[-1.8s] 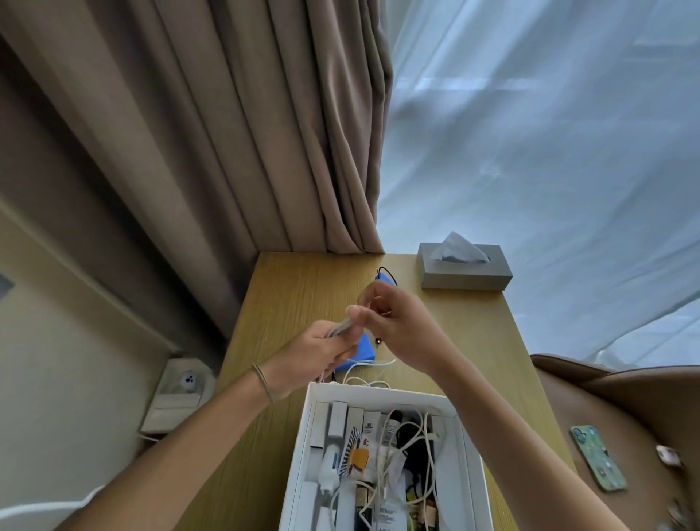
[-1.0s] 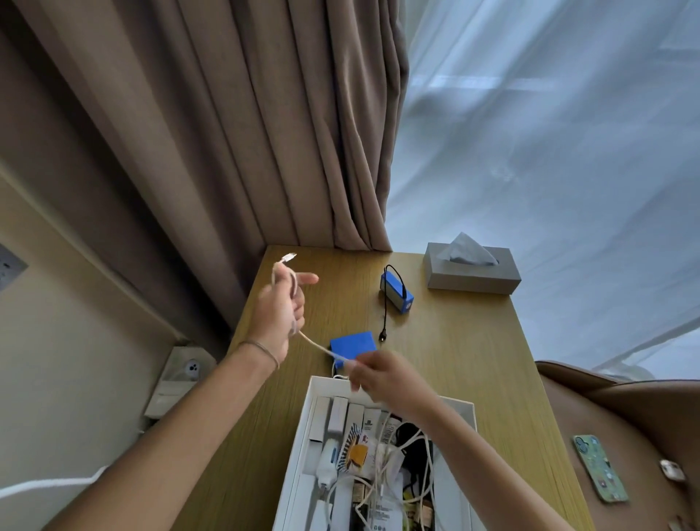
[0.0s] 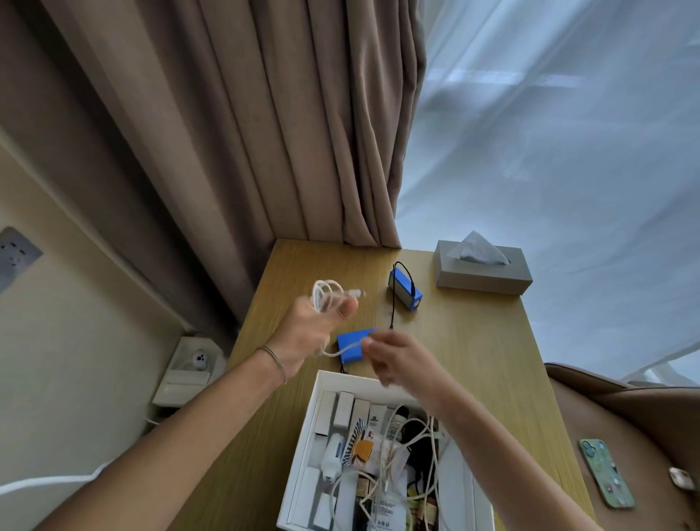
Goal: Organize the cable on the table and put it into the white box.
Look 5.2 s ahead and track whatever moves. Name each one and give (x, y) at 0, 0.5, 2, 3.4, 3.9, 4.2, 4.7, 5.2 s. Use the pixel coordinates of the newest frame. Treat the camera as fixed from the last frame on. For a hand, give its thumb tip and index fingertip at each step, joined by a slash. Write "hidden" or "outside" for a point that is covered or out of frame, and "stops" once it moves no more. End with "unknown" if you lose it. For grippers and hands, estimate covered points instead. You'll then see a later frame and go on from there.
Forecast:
white charging cable: (326, 301) (328, 311) (281, 306) (325, 346) (369, 417) (363, 442) (375, 460) (370, 463)
left hand: (358, 296)/(353, 310) (342, 290)/(361, 302) (270, 270)/(293, 278) (332, 324)/(349, 326) (391, 446)/(394, 438) (368, 449)/(376, 458) (380, 466)/(374, 442) (374, 418)/(376, 410)
right hand: (362, 343)/(362, 364) (378, 323)/(371, 336) (367, 377)/(372, 398) (375, 384)/(377, 411) (376, 421)/(380, 421) (443, 427)/(431, 421) (454, 439)/(441, 434) (451, 409)/(439, 405)

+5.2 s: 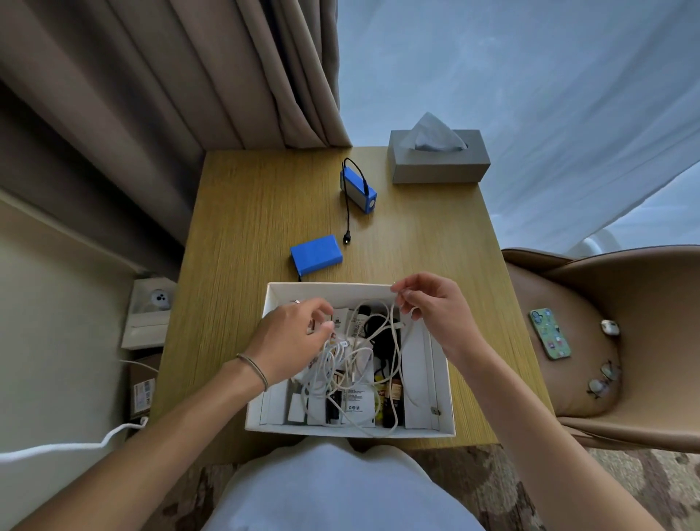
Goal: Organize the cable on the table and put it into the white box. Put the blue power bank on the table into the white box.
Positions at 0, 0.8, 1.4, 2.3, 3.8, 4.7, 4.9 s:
plain blue power bank: (316, 255) (317, 244) (325, 251) (296, 217) (334, 325) (321, 322) (321, 322)
left hand: (330, 318)/(332, 311) (306, 239)/(311, 231) (324, 268)/(319, 237) (309, 228)/(289, 212) (319, 331)/(333, 306) (309, 256)/(300, 283) (308, 259)/(300, 283)
right hand: (406, 296)/(393, 293) (375, 218)/(359, 217) (367, 234)/(353, 231) (314, 269)/(321, 277) (351, 328)/(346, 327) (332, 189)/(363, 174) (338, 196)/(358, 186)

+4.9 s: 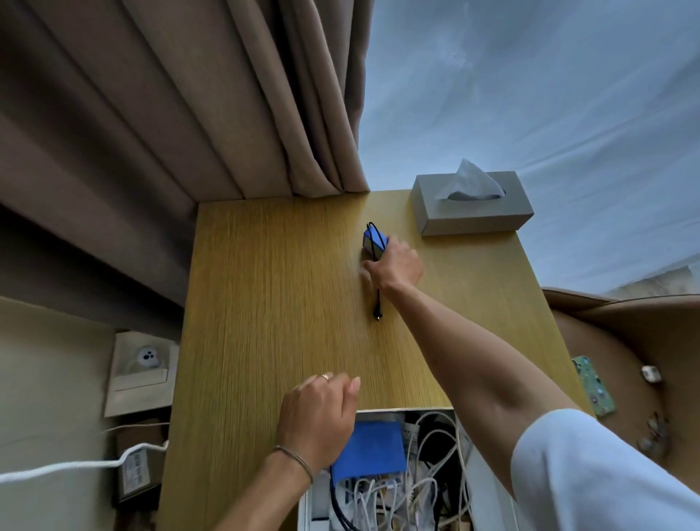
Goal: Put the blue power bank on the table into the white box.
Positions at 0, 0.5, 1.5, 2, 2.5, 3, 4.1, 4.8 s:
blue power bank with white label: (375, 244) (378, 244) (443, 463) (440, 463) (443, 484) outside stops
open white box: (407, 484) (407, 484) (407, 484) (407, 484) (407, 484) (400, 482) outside outside
left hand: (351, 378)/(342, 408) (351, 379)/(343, 409) (346, 377)/(338, 415) (344, 376)/(337, 414) (317, 416)/(308, 388) (306, 489)/outside outside outside
right hand: (364, 262)/(387, 248) (378, 243)/(382, 250) (457, 457)/(442, 454) (451, 463)/(445, 471) (459, 495)/outside (519, 484)/outside outside unknown

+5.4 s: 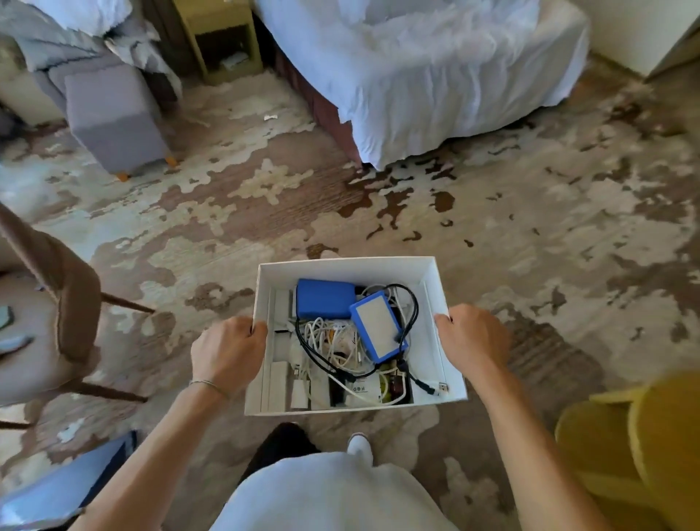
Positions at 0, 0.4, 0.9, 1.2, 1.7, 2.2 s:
open white box: (352, 335) (517, 339) (675, 362) outside outside outside
left hand: (254, 323)/(244, 353) (433, 285)/(419, 308) (597, 287)/(577, 302) (692, 309)/(669, 319) outside outside
right hand: (446, 314)/(459, 339) (624, 367)/(632, 395) outside outside outside outside

